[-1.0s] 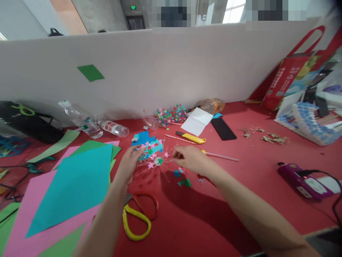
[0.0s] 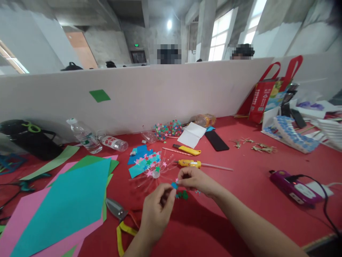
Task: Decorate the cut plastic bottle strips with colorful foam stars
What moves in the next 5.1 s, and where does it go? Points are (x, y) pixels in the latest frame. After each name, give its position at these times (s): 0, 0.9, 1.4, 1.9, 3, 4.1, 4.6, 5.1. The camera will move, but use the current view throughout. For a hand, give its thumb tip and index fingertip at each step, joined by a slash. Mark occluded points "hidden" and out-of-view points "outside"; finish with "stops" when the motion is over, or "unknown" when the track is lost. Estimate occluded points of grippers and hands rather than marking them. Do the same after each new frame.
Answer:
small blue foam star: (175, 186) (176, 189) (177, 190) (177, 190) (156, 180) (158, 180) (158, 179) (152, 177)
yellow hot glue gun: (190, 164) (190, 164) (190, 166) (196, 155) (188, 187) hidden hidden (196, 168)
left hand: (174, 191)/(174, 195) (176, 192)/(175, 198) (178, 194)/(177, 198) (177, 192)/(177, 197) (156, 184)/(157, 187) (157, 184)/(158, 188) (157, 184)/(159, 189) (151, 184)/(153, 183)
right hand: (175, 183)/(179, 184) (179, 169)/(183, 175) (192, 169)/(193, 165) (194, 158)/(193, 155) (183, 193)/(181, 188) unknown

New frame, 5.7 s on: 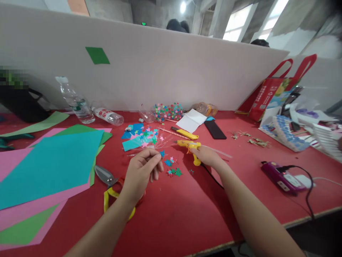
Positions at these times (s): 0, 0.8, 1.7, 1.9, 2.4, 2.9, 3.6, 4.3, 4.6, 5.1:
cut clear plastic bottle top with star-decorated strips: (149, 142) (149, 142) (149, 142) (149, 142) (149, 140) (153, 138) (151, 141) (152, 140) (153, 144) (151, 151)
small blue foam star: (162, 154) (177, 165) (171, 145) (168, 148) (162, 155) (161, 155) (159, 157) (160, 157) (159, 157) (160, 165)
yellow hot glue gun: (191, 146) (184, 149) stops
left hand: (161, 154)/(160, 162) (172, 166)/(170, 174) (170, 163)/(161, 146) (167, 164)/(156, 147) (158, 155)/(157, 153) (155, 158)/(156, 152) (153, 158)/(154, 157) (153, 160)/(159, 154) (153, 164)/(158, 158) (153, 166)/(157, 164)
right hand: (188, 148)/(196, 154) (180, 161)/(180, 162) (173, 145)/(175, 146) (169, 148)/(172, 148) (165, 155)/(166, 155) (166, 156)/(164, 154) (162, 157)/(163, 157) (162, 155)/(165, 156) (160, 153)/(165, 156) (161, 165)/(166, 166)

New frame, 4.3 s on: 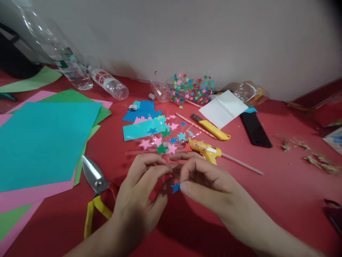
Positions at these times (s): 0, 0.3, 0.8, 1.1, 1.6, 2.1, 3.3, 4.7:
cut clear plastic bottle top with star-decorated strips: (165, 146) (166, 151) (159, 155) (161, 167) (169, 169) (174, 169) (175, 169) (174, 166)
small blue foam star: (176, 188) (175, 194) (173, 206) (180, 219) (183, 213) (185, 217) (185, 219) (183, 211)
left hand: (161, 177)/(174, 172) (161, 185)/(170, 180) (161, 193)/(169, 196) (169, 203)/(174, 200) (169, 206)/(182, 209) (173, 216)/(182, 211) (175, 215)/(184, 216) (174, 207)/(177, 208)
right hand: (181, 185)/(187, 189) (178, 189)/(186, 193) (178, 222)/(188, 223) (190, 225)/(194, 238) (196, 222)/(192, 230) (202, 228)/(192, 231) (196, 230)/(189, 232) (192, 220)/(187, 224)

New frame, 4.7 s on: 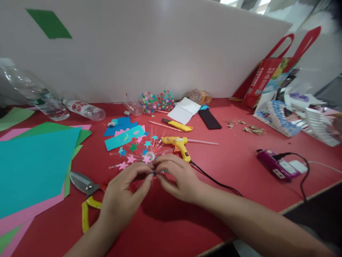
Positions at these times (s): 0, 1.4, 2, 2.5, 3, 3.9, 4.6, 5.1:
small blue foam star: (154, 173) hidden hidden hidden (142, 166) (147, 170) (152, 170) (150, 169)
left hand: (149, 175)/(151, 174) (144, 165)/(143, 167) (146, 170)/(148, 170) (140, 167)/(141, 174) (140, 163)/(143, 166) (143, 170)/(139, 159) (145, 174)/(142, 162) (144, 175)/(142, 163)
right hand: (160, 176)/(156, 177) (160, 177)/(150, 176) (162, 170)/(155, 169) (157, 177)/(149, 177) (155, 182)/(148, 181) (151, 176)/(148, 169) (153, 173)/(152, 166) (153, 173)/(151, 168)

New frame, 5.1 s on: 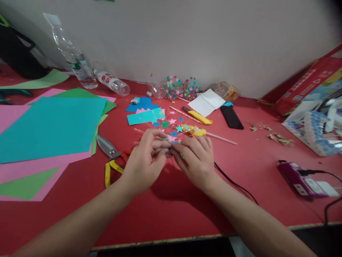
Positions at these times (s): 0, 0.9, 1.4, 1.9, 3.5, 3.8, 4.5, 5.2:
cut clear plastic bottle top with star-decorated strips: (169, 136) (163, 138) stops
small blue foam star: (172, 147) (142, 136) stops
left hand: (165, 151)/(166, 139) (147, 135)/(153, 128) (122, 112)/(125, 130) (121, 114)/(127, 121) unknown
right hand: (173, 151)/(173, 147) (186, 144)/(184, 134) (198, 131)/(194, 124) (185, 141)/(182, 132) (196, 134)/(192, 128) (196, 134)/(192, 129) (199, 127)/(193, 123) (164, 155)/(160, 159)

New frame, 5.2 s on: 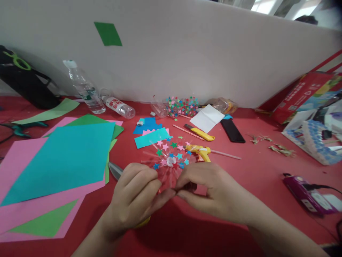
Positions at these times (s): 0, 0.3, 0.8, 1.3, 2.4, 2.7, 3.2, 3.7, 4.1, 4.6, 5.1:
cut clear plastic bottle top with star-decorated strips: (171, 160) (171, 160) (171, 160) (171, 160) (169, 158) (172, 154) (177, 142) (159, 144) (156, 143) (158, 146) (159, 146)
left hand: (168, 187)/(162, 189) (169, 184)/(168, 189) (169, 184)/(165, 188) (126, 148)/(130, 150) (164, 166)/(162, 155) (170, 160)/(167, 154) (181, 158)/(175, 152) (167, 159)/(163, 150) (163, 158)/(161, 152) (168, 159)/(162, 152) (169, 160)/(163, 153)
right hand: (181, 192)/(179, 197) (185, 190)/(183, 199) (186, 193)/(181, 203) (181, 204)/(189, 215) (184, 151)/(179, 146) (182, 140)/(180, 137) (197, 131)/(198, 131) (199, 139)/(192, 135) (211, 151)/(206, 146) (201, 153)/(194, 146) (190, 154)/(186, 142)

